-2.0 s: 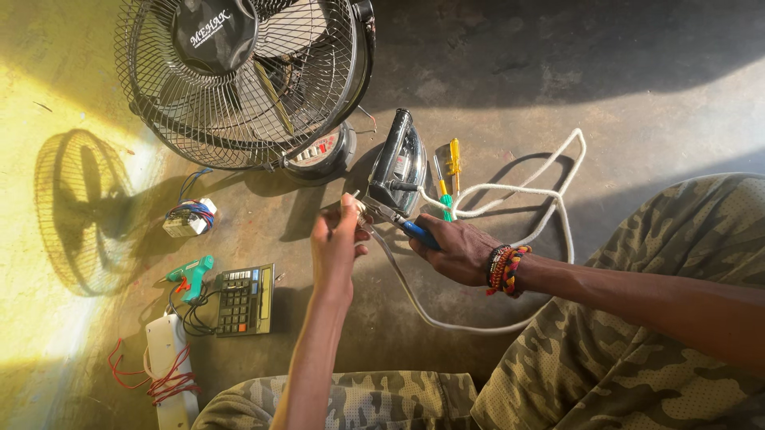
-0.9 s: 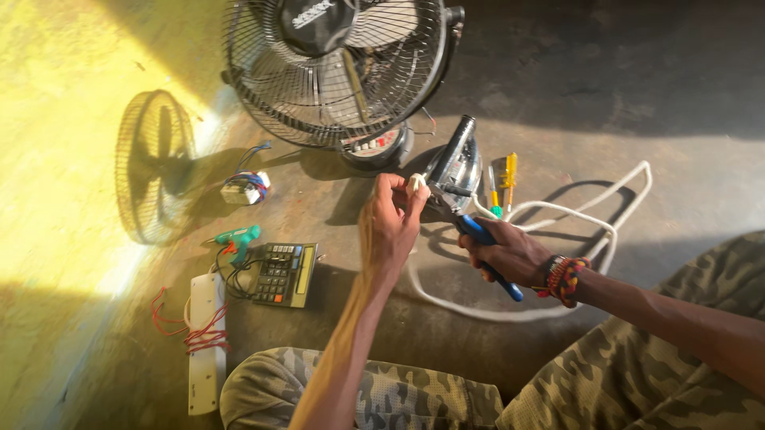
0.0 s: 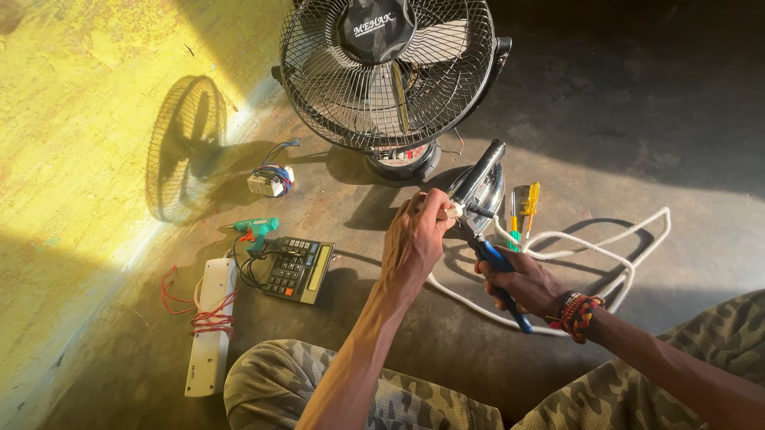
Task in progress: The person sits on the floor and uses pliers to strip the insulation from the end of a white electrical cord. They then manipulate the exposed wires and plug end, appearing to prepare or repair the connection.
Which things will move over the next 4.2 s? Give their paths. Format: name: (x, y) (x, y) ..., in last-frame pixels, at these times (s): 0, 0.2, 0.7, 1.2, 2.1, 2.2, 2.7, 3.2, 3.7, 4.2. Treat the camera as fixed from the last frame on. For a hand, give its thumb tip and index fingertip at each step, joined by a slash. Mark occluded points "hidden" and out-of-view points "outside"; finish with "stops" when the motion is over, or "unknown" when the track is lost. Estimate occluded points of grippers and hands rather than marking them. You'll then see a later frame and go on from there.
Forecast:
white plug with cord: (453, 211) (438, 204) (436, 205) (432, 207) (436, 206) (437, 206) (446, 210) (444, 206) (439, 202) (443, 208)
left hand: (453, 209)/(445, 205) (439, 206)/(433, 212) (437, 208)/(425, 197) (436, 210)/(422, 201) (435, 202)/(432, 207) (434, 198)/(435, 212) (451, 211)/(438, 203) (445, 206)/(436, 202) (444, 201)/(434, 206) (446, 199)/(440, 216)

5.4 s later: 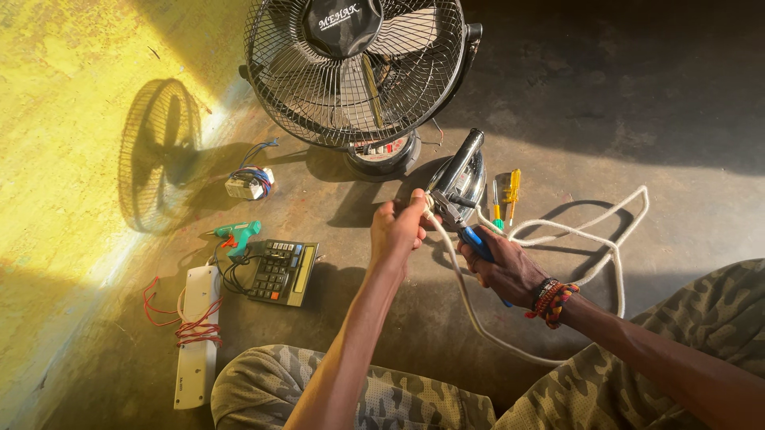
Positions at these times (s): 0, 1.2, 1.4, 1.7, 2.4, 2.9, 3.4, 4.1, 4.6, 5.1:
white plug with cord: (424, 203) (418, 204) (409, 197) (409, 199) (414, 199) (415, 200) (413, 200) (420, 204) (423, 203) (427, 203)
left hand: (419, 190)/(421, 206) (415, 198)/(414, 208) (408, 199)/(402, 193) (406, 201)/(399, 193) (419, 202)/(407, 200) (417, 198)/(415, 208) (416, 204)/(406, 198) (422, 208)/(414, 197) (421, 203)/(422, 204) (426, 204)/(426, 206)

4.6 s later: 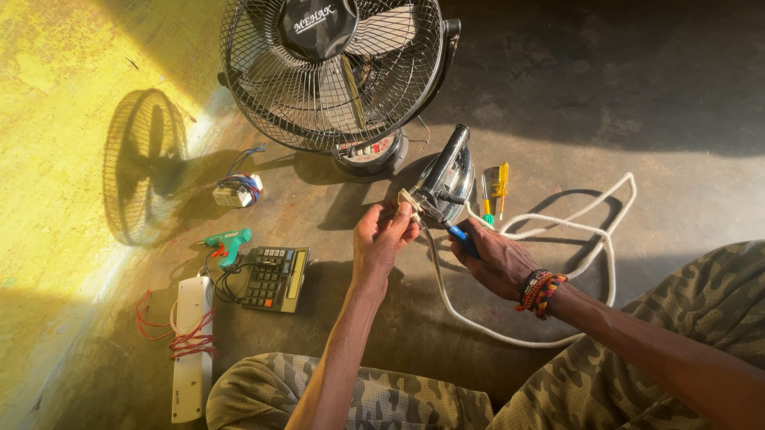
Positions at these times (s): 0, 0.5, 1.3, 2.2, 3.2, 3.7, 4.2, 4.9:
white plug with cord: (409, 203) (413, 202) (405, 200) (409, 199) (402, 202) (394, 208) (396, 214) (400, 207)
left hand: (407, 203)/(408, 204) (412, 204)/(413, 206) (399, 197)/(404, 204) (411, 200)/(401, 203) (395, 195)/(401, 206) (383, 194)/(396, 205) (383, 202)/(397, 215) (395, 203)/(399, 208)
right hand: (454, 246)/(466, 243) (454, 244)/(466, 244) (453, 243)/(463, 241) (452, 253)/(453, 252) (454, 246)/(462, 243) (455, 246)/(462, 237) (456, 252)/(463, 242) (453, 256)/(454, 250)

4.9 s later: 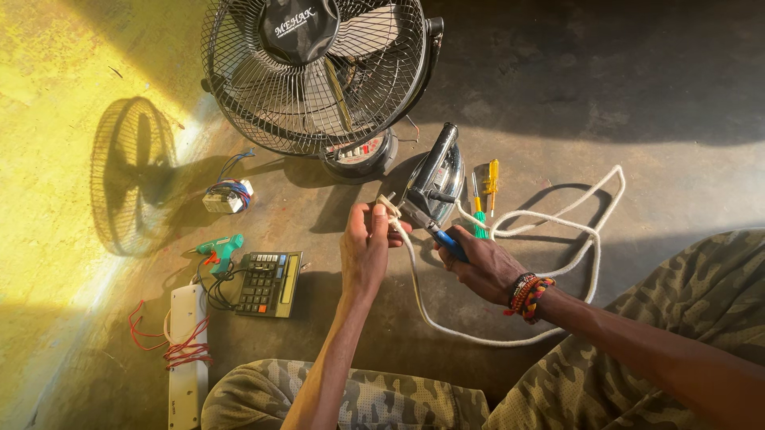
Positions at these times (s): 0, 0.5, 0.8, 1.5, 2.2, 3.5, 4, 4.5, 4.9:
blue-handled pliers: (443, 238) (445, 236) (447, 233) (445, 236) (444, 234) (459, 276) stops
white plug with cord: (387, 209) (387, 210) (388, 207) (388, 208) (390, 207) (405, 212) (428, 212) stops
left hand: (381, 205)/(386, 210) (373, 205)/(385, 211) (375, 205)/(382, 202) (381, 208)/(382, 196) (384, 209)/(383, 197) (392, 209)/(399, 202) (418, 211)/(426, 203) stops
right hand: (442, 256)/(443, 249) (441, 251)/(450, 248) (445, 251)/(450, 251) (437, 253)/(439, 252) (442, 245)/(451, 243) (451, 227)/(450, 217) (459, 216)/(449, 209) (460, 207)/(449, 208) (449, 220)/(445, 209)

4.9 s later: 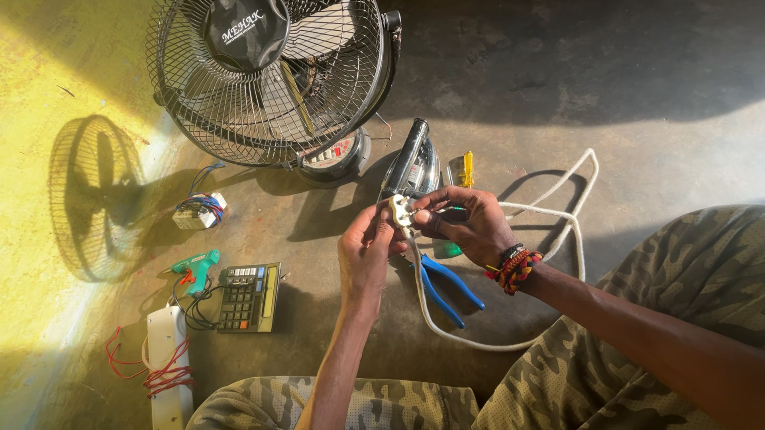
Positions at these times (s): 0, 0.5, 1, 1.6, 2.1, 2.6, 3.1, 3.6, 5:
blue-handled pliers: (438, 275) (438, 275) (438, 275) (425, 261) (424, 260) (407, 238) (404, 241) (402, 241) (432, 258)
white plug with cord: (400, 213) (401, 220) (391, 220) (380, 214) (364, 217) (343, 220) (345, 220) (343, 220) (396, 222)
left hand: (388, 211)/(396, 201) (395, 213)/(410, 215) (374, 214)/(398, 231) (384, 222)/(376, 207) (378, 228)/(359, 207) (360, 226)/(337, 208) (363, 227)/(339, 210) (361, 227)/(338, 209) (382, 217)/(400, 235)
right hand: (421, 220)/(416, 208) (421, 227)/(418, 214) (414, 248)/(422, 229) (417, 269)/(441, 270) (424, 284)/(418, 268) (420, 273)/(411, 238) (414, 269)/(412, 254) (411, 270)/(413, 255) (411, 225)/(407, 218)

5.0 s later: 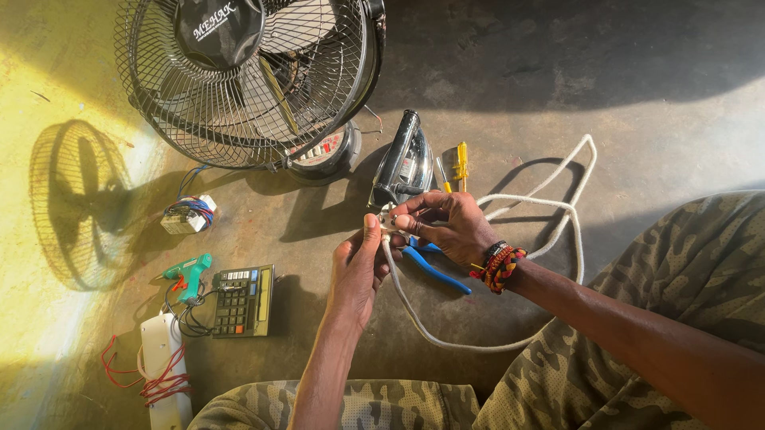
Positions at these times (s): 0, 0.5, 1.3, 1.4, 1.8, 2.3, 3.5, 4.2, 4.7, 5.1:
white plug with cord: (386, 222) (387, 223) (386, 211) (388, 211) (390, 206) (382, 209) (311, 247) stops
black and chrome clothes iron: (402, 162) (402, 162) (402, 162) (402, 162) (402, 162) (402, 162) (402, 162) (413, 187) stops
left hand: (371, 217)/(391, 235) (370, 216)/(393, 236) (392, 220)/(380, 204) (397, 220)/(381, 201) (394, 215)/(383, 192) (389, 222)/(370, 197) (379, 215)/(346, 197) (387, 209)/(377, 183) (388, 210)/(379, 178) (383, 217)/(372, 170)
right hand: (402, 225)/(398, 217) (406, 220)/(398, 216) (407, 218)/(410, 212) (408, 219)/(413, 211) (411, 217)/(415, 212) (401, 226)/(404, 217) (442, 225)/(438, 219) (452, 223)/(455, 209) (454, 227)/(466, 201) (450, 239)/(464, 208)

